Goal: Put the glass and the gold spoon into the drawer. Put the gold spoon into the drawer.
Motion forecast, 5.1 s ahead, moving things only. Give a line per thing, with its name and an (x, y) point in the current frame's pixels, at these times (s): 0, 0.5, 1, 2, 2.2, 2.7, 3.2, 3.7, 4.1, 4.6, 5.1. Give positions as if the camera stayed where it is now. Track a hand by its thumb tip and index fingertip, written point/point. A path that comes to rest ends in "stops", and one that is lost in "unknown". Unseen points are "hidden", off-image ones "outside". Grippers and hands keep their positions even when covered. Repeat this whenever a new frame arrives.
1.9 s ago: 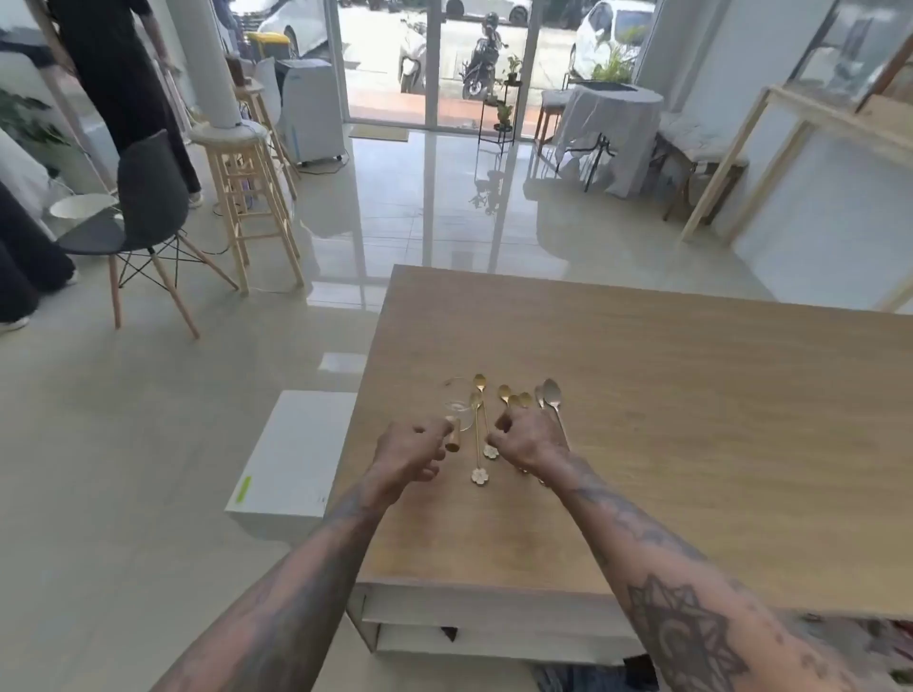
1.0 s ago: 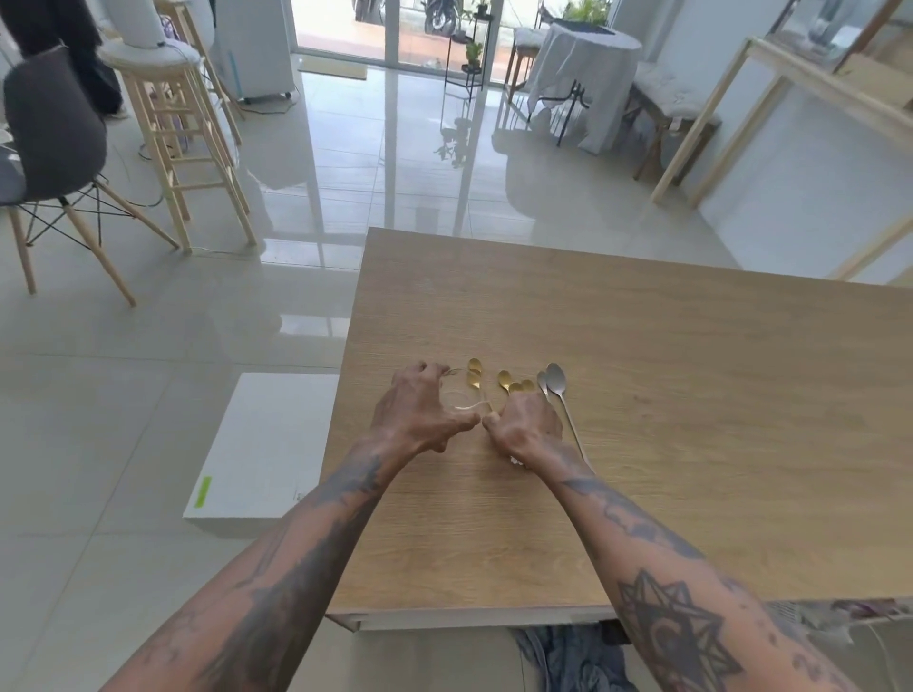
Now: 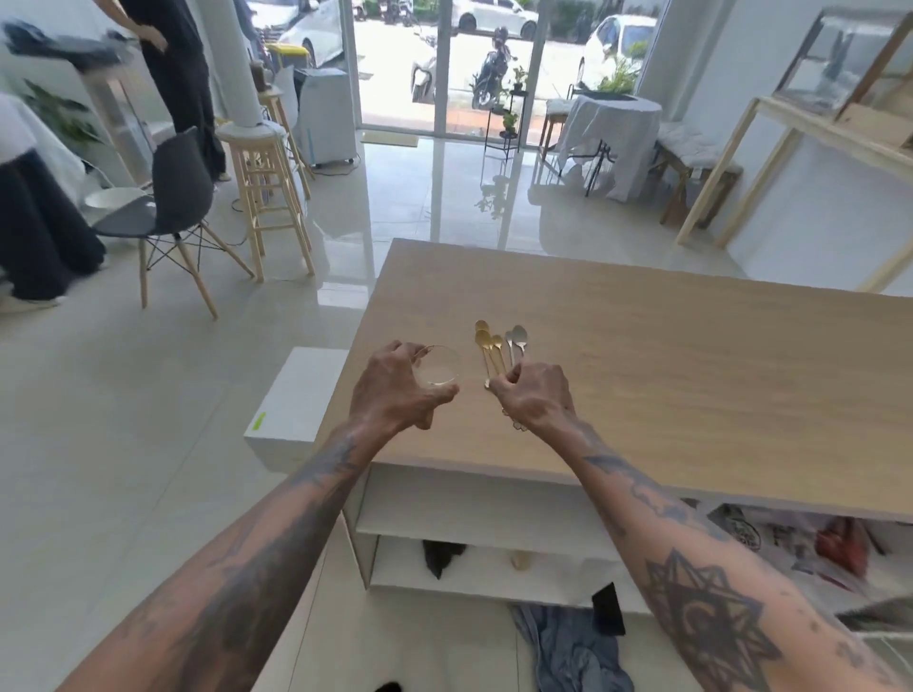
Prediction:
small glass cup with wooden handle: (435, 368) (389, 527) (400, 518) (396, 465) (405, 475) stops
pair of gold flower-handled spoons: (494, 371) (457, 537) (443, 525) (452, 485) stops
pair of gold flower-handled spoons: (502, 360) (502, 360) (502, 360) (502, 360) (502, 360) (502, 360) (502, 360) (502, 360) (502, 360) (489, 367) (476, 379)
left hand: (460, 384)/(426, 345) (414, 545)/(377, 508) (411, 533)/(390, 503) (410, 477)/(384, 451) (404, 482)/(384, 465) (404, 478)/(406, 477) (437, 341)/(435, 347) (451, 335)/(447, 341) (475, 351)/(470, 355) (500, 353)/(485, 356) (488, 361)/(479, 353)
right hand: (497, 379)/(505, 396) (459, 545)/(464, 558) (446, 527)/(454, 544) (463, 477)/(462, 493) (477, 491)/(475, 508) (568, 491)/(568, 505) (606, 370)/(603, 382) (546, 350)/(545, 357) (525, 359)/(521, 364) (507, 356)/(519, 368) (519, 362)/(529, 365)

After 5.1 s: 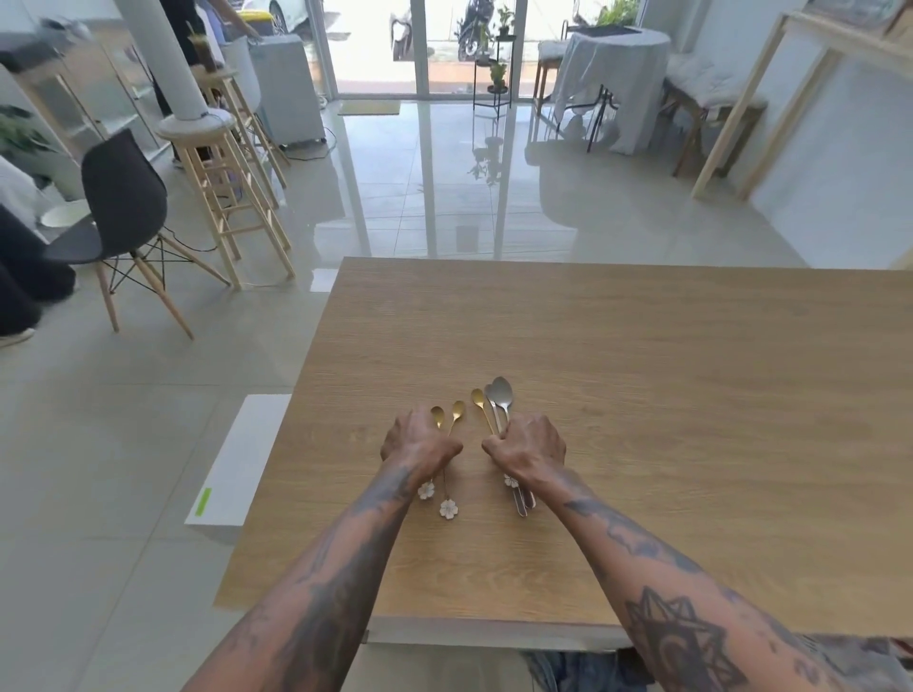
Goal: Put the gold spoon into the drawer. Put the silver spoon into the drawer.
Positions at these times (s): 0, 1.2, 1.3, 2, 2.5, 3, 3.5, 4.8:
pair of gold flower-handled spoons: (444, 458) (383, 403) (389, 417) outside outside (426, 583) (427, 556) (414, 685)
single gold flower-handled spoon: (495, 435) (490, 406) (508, 416) outside outside (464, 582) (455, 555) (451, 605)
left hand: (454, 444)/(438, 440) (396, 399)/(387, 416) (402, 415)/(396, 428) outside outside (432, 578)/(419, 569) (416, 549)/(406, 543) (410, 587)/(408, 583)
right hand: (495, 442)/(506, 451) (483, 419)/(492, 452) (499, 433)/(510, 452) outside outside (463, 578)/(476, 597) (464, 554)/(469, 565) (646, 586)/(641, 598)

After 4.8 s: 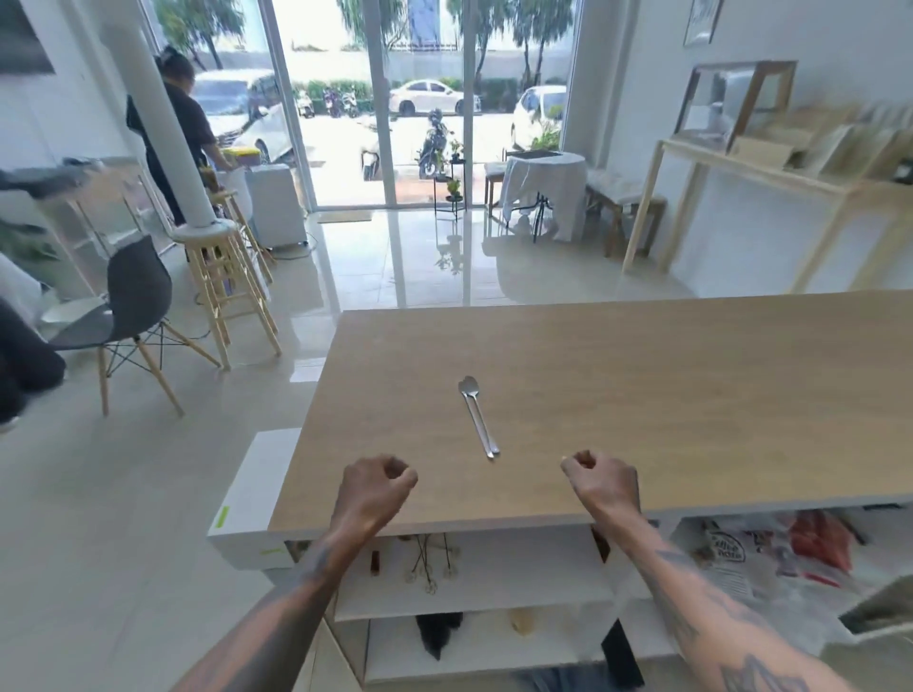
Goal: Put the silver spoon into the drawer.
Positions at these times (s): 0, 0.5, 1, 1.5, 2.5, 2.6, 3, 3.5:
slim long silver spoon: (476, 422) (476, 422) (475, 424) (457, 434) (449, 454) (447, 482) (443, 612) (434, 630)
large-bowled silver spoon: (482, 415) (482, 415) (496, 411) (503, 423) (516, 436) (511, 462) (494, 589) (482, 618)
left hand: (415, 470)/(413, 476) (455, 409)/(459, 415) (476, 408)/(468, 415) (467, 422)/(458, 424) (451, 440)/(448, 446) (449, 466)/(447, 471) (444, 601)/(444, 605) (433, 628)/(434, 630)
right hand: (565, 458)/(565, 472) (498, 410)/(500, 415) (493, 408)/(499, 413) (493, 420)/(505, 426) (518, 448)/(516, 464) (515, 473)/(512, 490) (499, 614)/(496, 600) (486, 638)/(479, 636)

